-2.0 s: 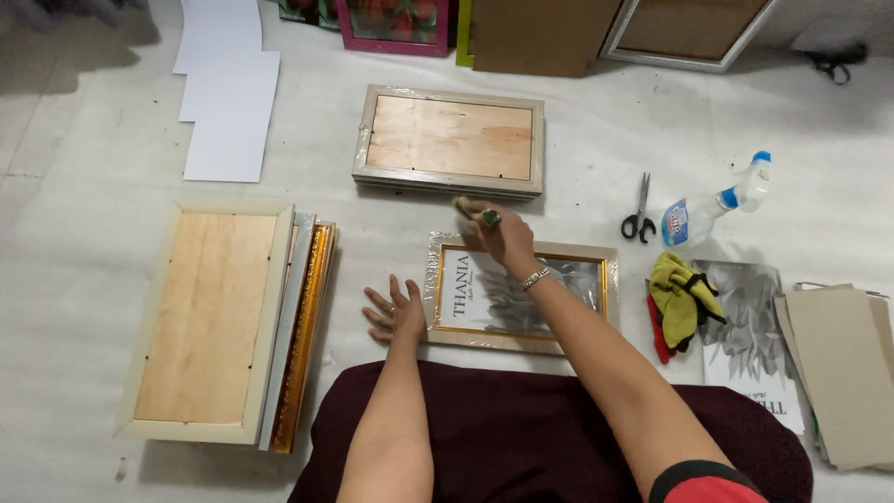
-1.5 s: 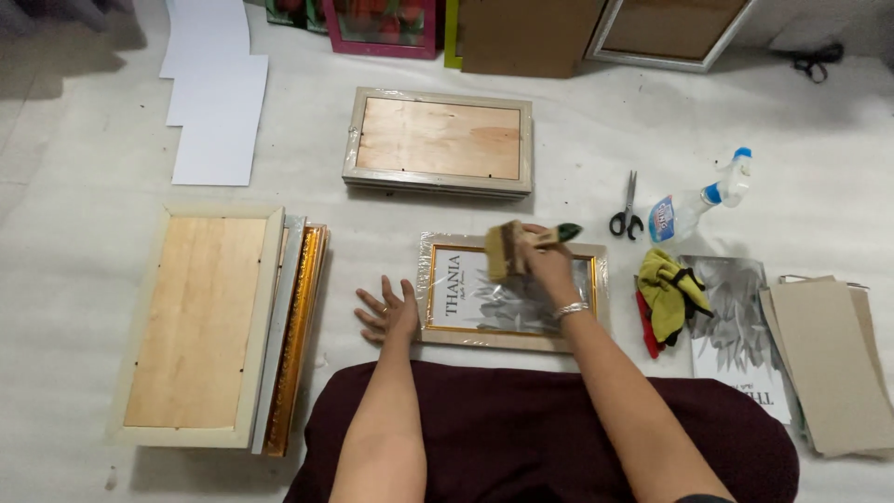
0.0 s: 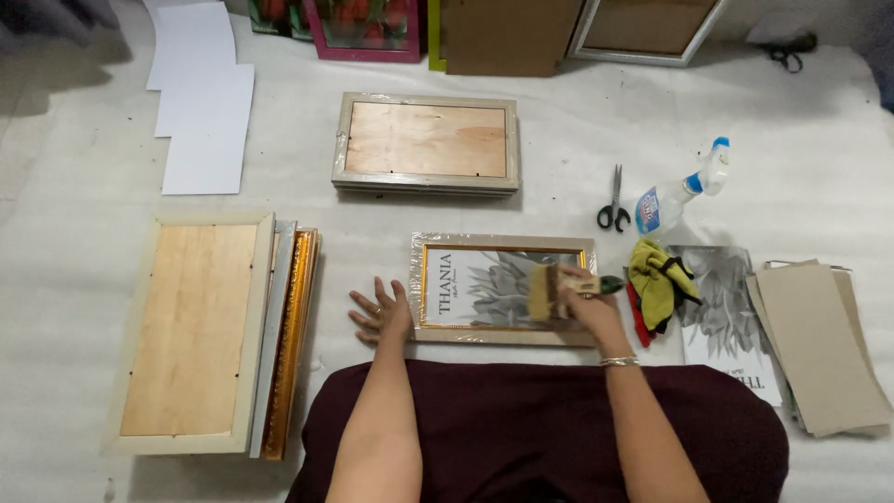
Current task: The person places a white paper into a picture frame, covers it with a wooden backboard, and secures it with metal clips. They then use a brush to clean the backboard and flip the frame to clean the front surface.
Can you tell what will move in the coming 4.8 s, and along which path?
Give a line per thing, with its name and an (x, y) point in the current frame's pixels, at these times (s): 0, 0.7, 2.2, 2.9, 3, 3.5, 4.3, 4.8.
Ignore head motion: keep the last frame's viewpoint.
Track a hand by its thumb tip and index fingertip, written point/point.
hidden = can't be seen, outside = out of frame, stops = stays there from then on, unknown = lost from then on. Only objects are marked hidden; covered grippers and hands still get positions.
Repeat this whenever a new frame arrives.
wide paintbrush with green-tipped wooden handle: (562, 289) (434, 305) (450, 321) (521, 295) (462, 296) (525, 291) (439, 293) (614, 278)
right hand: (553, 293)/(560, 276) (425, 310)/(423, 290) (441, 324)/(442, 300) (512, 298)/(514, 275) (457, 295)/(459, 272) (513, 287)/(523, 281) (433, 294)/(432, 275) (593, 266)/(605, 279)

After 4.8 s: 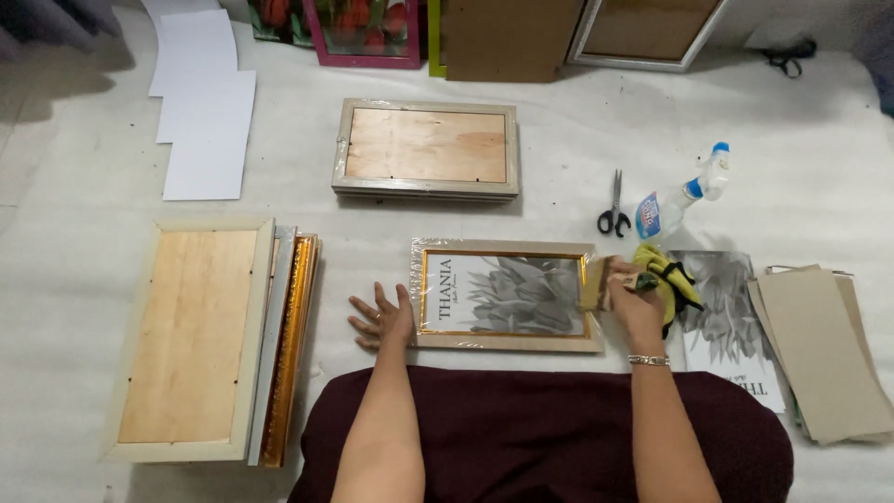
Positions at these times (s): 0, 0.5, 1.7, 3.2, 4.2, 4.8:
wide paintbrush with green-tipped wooden handle: (615, 282) (447, 270) (572, 323) (489, 304) (463, 299) (485, 299)
right hand: (593, 270)/(606, 283) (445, 268)/(450, 252) (571, 305)/(572, 304) (498, 291)/(497, 283) (470, 288)/(471, 279) (488, 291)/(488, 282)

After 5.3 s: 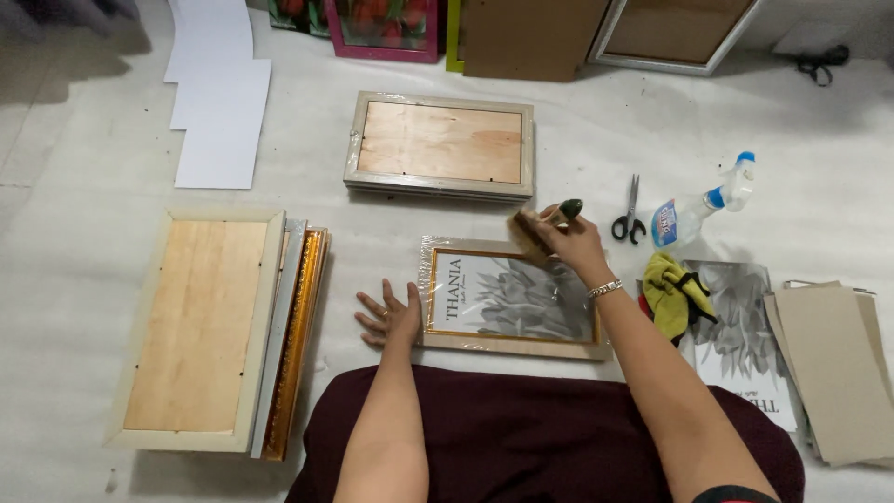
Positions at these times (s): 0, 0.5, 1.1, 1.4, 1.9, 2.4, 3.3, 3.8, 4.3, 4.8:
wide paintbrush with green-tipped wooden handle: (541, 228) (470, 313) (469, 314) (473, 264) (453, 313) (460, 281) (472, 246) (662, 264) (484, 266) (485, 281)
right hand: (534, 231)/(538, 220) (474, 304)/(472, 295) (467, 303)/(467, 295) (471, 260)/(473, 254) (448, 306)/(452, 302) (464, 270)/(465, 260) (478, 246)/(482, 236) (651, 259)/(667, 269) (475, 278)/(479, 261) (480, 281)/(486, 270)

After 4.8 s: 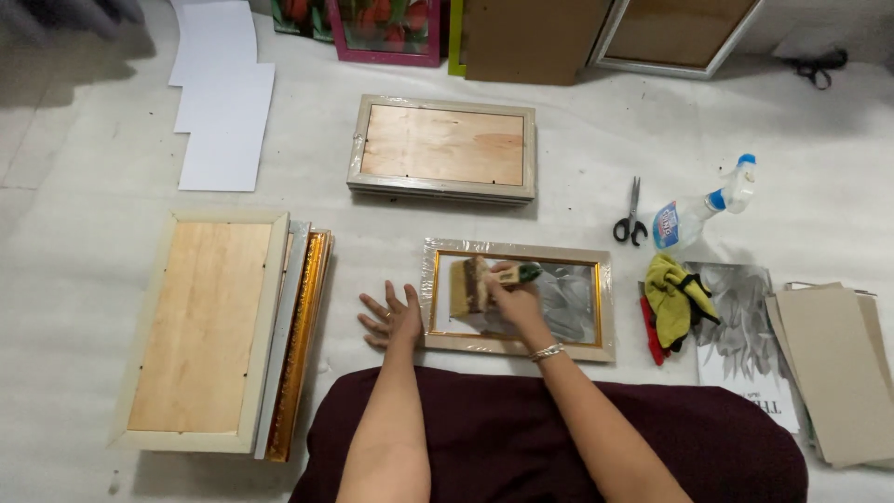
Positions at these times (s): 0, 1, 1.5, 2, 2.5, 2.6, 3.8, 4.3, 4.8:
wide paintbrush with green-tipped wooden handle: (485, 281) (457, 318) (515, 326) (638, 263) (595, 200) (588, 199) (576, 205) stops
clear spray bottle with blue nozzle: (700, 212) (700, 212) (700, 212) (700, 212) (700, 212) (700, 212) (697, 224) (660, 322) (558, 318)
right hand: (480, 281)/(486, 271) (456, 319)/(455, 309) (516, 327)/(515, 317) (627, 274)/(627, 267) (567, 203)/(575, 197) (559, 204)/(564, 200) (708, 209)/(731, 190) (586, 302)/(608, 305) (516, 301)/(528, 301)

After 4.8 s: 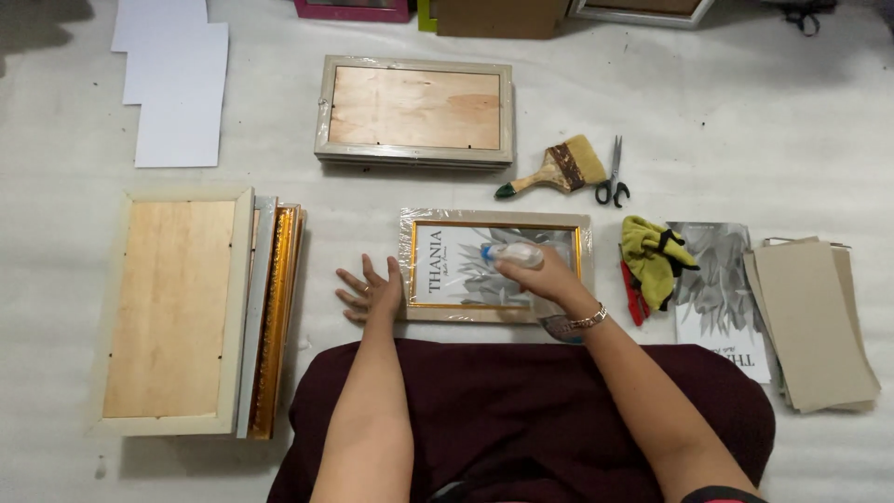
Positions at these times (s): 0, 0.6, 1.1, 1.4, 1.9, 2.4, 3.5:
clear spray bottle with blue nozzle: (538, 286) (682, 178) stops
yellow-green cleaning cloth: (657, 257) (657, 257) (657, 257) (648, 250) (543, 286) (438, 301) (464, 265)
left hand: (392, 257)/(363, 260) (391, 257)/(363, 259) (392, 256)/(361, 259) (393, 255)/(363, 257) (394, 257)/(363, 259) (391, 257)/(364, 259) (409, 275)/(393, 274)
right hand: (495, 271)/(508, 270) (694, 151)/(717, 147) (677, 156)/(708, 150) (635, 241)/(659, 229) (550, 264)/(536, 249) (439, 305)/(426, 278) (450, 281)/(445, 251)

